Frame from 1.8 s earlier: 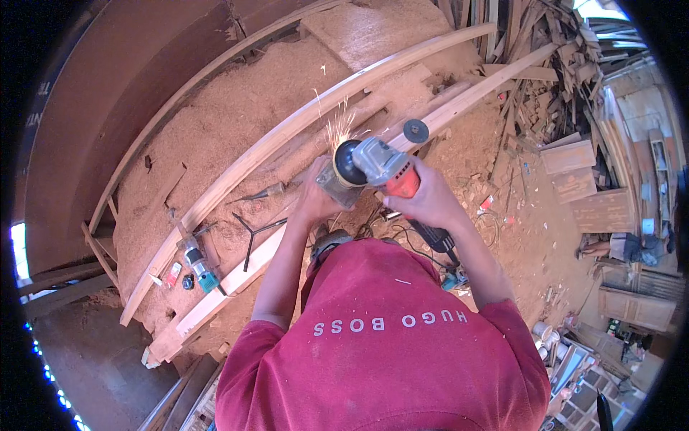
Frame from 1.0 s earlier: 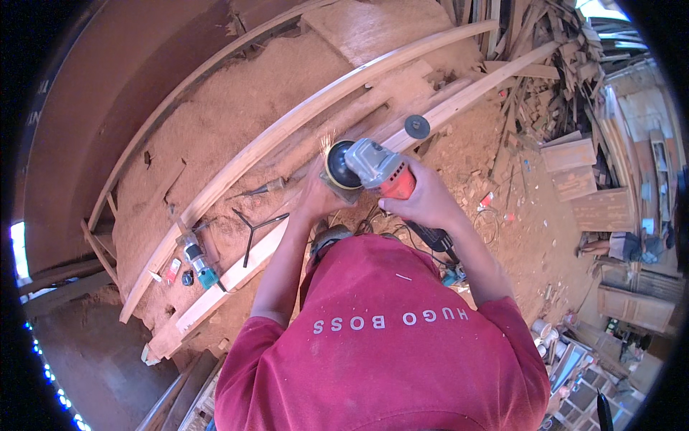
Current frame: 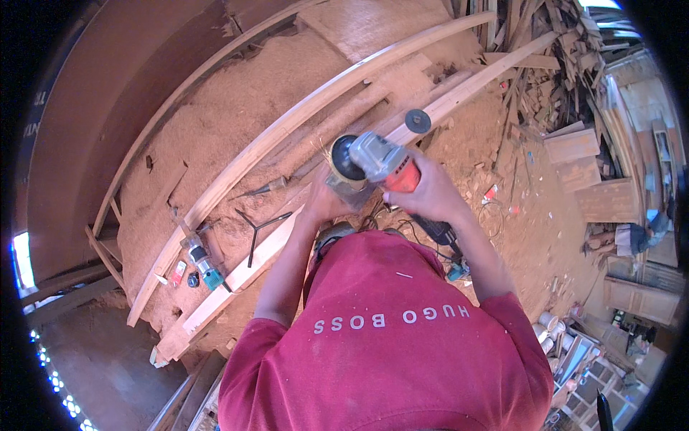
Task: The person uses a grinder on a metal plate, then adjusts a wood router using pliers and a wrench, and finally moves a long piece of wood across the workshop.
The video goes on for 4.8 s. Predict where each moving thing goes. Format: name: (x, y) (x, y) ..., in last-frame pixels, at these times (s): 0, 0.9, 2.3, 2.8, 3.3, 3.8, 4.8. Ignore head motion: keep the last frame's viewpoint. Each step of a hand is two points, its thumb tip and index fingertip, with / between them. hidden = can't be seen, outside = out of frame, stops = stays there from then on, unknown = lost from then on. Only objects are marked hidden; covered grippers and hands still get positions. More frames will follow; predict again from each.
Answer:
red and grey angle grinder: (396, 172) (405, 175) (410, 171) (426, 170) (418, 180) (409, 184) (405, 179)
square metal router base plate: (349, 187) (341, 183) (348, 185) (347, 181) (340, 175) (335, 176) (332, 165)
left hand: (366, 205)/(363, 162) (360, 206)/(354, 165) (365, 199)/(361, 170) (359, 194)/(347, 163) (353, 184)/(337, 156) (349, 186)/(334, 158) (348, 180)/(332, 152)
right hand: (389, 196)/(399, 160) (397, 198)/(406, 161) (400, 194)/(410, 160) (412, 189)/(425, 159) (405, 200)/(417, 170) (397, 205)/(411, 174) (394, 199)/(405, 169)

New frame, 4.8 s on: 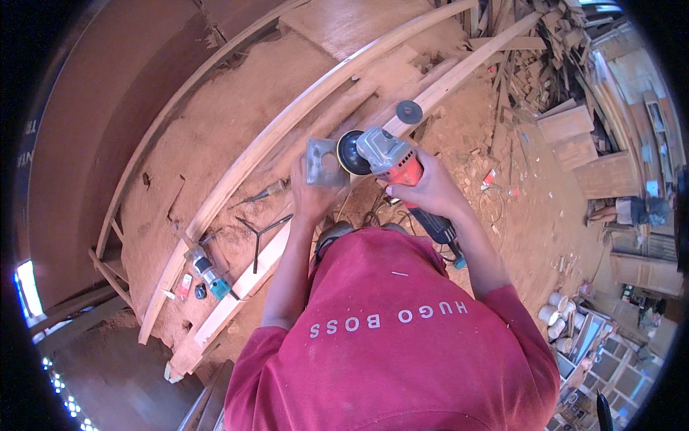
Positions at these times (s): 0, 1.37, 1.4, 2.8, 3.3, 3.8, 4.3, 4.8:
red and grey angle grinder: (401, 168) (390, 173) (390, 172) (388, 178) (409, 173) (389, 176) (392, 165) (400, 179)
square metal router base plate: (326, 163) (319, 160) (318, 159) (319, 162) (325, 167) (337, 187) (334, 177) (322, 165)
left hand: (344, 176)/(325, 149) (337, 168)/(312, 144) (336, 168)/(312, 144) (337, 171)/(316, 149) (338, 178)/(317, 156) (355, 190)/(341, 160) (350, 184)/(339, 164) (343, 191)/(335, 162)
right hand: (391, 190)/(400, 159) (382, 196)/(390, 164) (381, 196)/(389, 164) (381, 203)/(389, 170) (396, 195)/(407, 165) (385, 200)/(390, 162) (386, 186)/(397, 157) (395, 201)/(401, 165)

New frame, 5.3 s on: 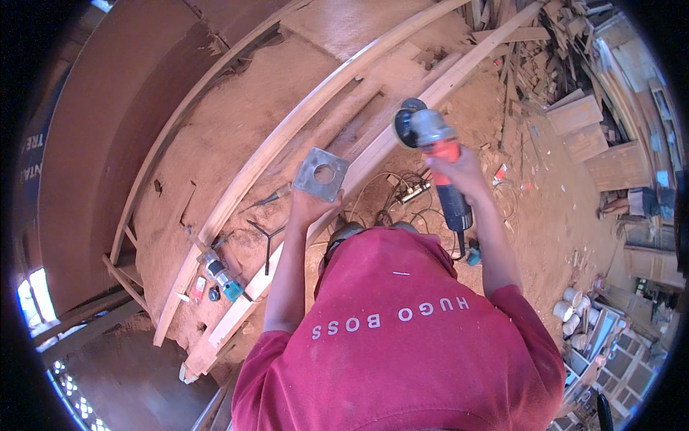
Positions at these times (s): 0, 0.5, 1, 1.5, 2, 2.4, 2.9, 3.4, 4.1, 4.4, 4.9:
red and grey angle grinder: (441, 153) (486, 196) (502, 217) (514, 230) (518, 260) (510, 296) (521, 340) (492, 280) (479, 267) (482, 262) (516, 258)
square metal router base plate: (321, 175) (284, 172) (287, 186) (274, 179) (289, 179) (339, 148) hidden hidden hidden hidden hidden
left hand: (341, 195)/(329, 168) (306, 183)/(285, 169) (288, 183)/(280, 179) (292, 176)/(272, 180) (291, 174)/(264, 186) (397, 144)/(392, 137) (400, 196)/(394, 195) (400, 194)/(396, 192) (394, 197)/(388, 197) (388, 184)/(385, 184) (456, 227)/(457, 222)
right hand: (432, 162)/(439, 150) (492, 185)/(482, 190) (511, 211)/(495, 214) (524, 232)/(508, 227) (524, 261)/(509, 255) (503, 293)/(505, 300) (509, 354)/(526, 350) (488, 290)/(498, 283) (475, 273)/(483, 268) (479, 270)/(486, 265) (512, 264)/(507, 264)

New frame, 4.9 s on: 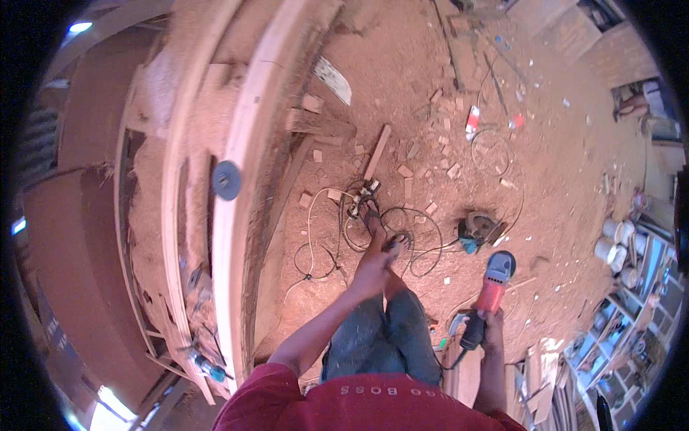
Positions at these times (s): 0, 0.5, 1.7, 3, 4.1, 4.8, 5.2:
red and grey angle grinder: (491, 295) (548, 310) (633, 370) (676, 268) hidden hidden hidden
dark round grinder disc: (226, 180) (226, 180) (395, 119) (650, 140) hidden hidden hidden
left hand: (388, 269)/(390, 261) (436, 311)/(445, 295) (395, 111)/(387, 106) (647, 139)/(647, 136) unknown
right hand: (480, 312)/(478, 304) (530, 337)/(536, 304) (636, 367)/(632, 354) unknown

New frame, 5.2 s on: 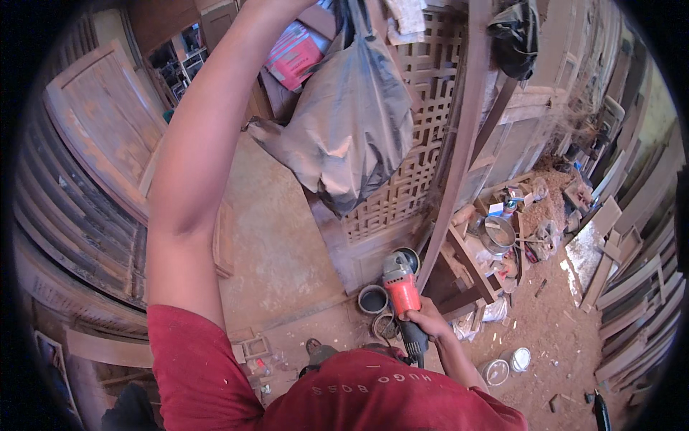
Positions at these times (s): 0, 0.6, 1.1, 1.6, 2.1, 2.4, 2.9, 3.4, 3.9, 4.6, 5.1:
red and grey angle grinder: (405, 297) (258, 260) (163, 212) (157, 147) (202, 128) (210, 119) (222, 119) (229, 120) (243, 117) (280, 105) (306, 110)
left hand: outside (245, 275)/(251, 280) (164, 230)/(176, 225) (136, 183)/(143, 174) (195, 147)/(206, 142) (211, 127)/(216, 125) (223, 117)/(229, 118) (232, 120)/(237, 120) (248, 121)/(251, 119) (284, 113)/(286, 110) (308, 118)/(311, 115)
right hand: (402, 317)/(400, 306) (278, 286)/(280, 275) (224, 262)/(233, 259) (207, 213)/(207, 213) (219, 143)/(227, 135) (246, 128)/(254, 127) (244, 123)/(249, 127) (249, 127)/(255, 128) (264, 124)/(270, 129) (278, 122)/(283, 125) (324, 124)/(329, 133)

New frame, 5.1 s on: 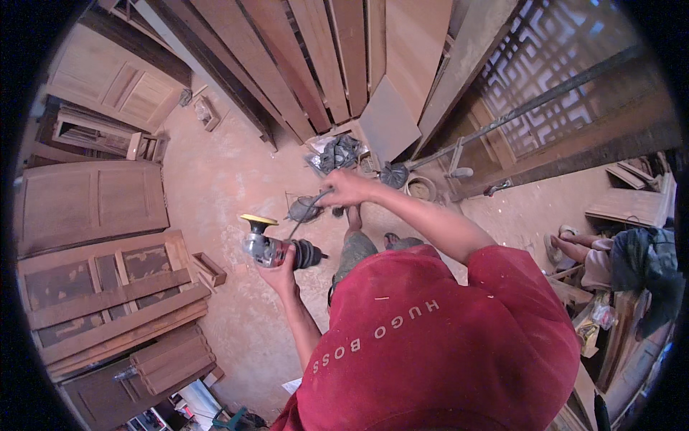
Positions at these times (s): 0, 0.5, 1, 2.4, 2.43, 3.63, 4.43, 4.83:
red and grey angle grinder: (278, 251) (282, 169) (327, 155) (338, 176) (338, 176) hidden hidden hidden
left hand: (287, 248)/(270, 244) (290, 182)/(292, 179) (332, 173)/(330, 171) (391, 234)/(387, 230) (394, 239)/(390, 234) (533, 195)/(526, 190) (558, 131)/(552, 130) (572, 62)/(567, 66)
right hand: (318, 206)/(331, 199) (318, 177)/(322, 171) (331, 193)/(337, 179) (432, 306)/(431, 308) (435, 312)/(435, 313) (553, 261)/(552, 262) (607, 162)/(605, 163) (608, 144)/(607, 146)

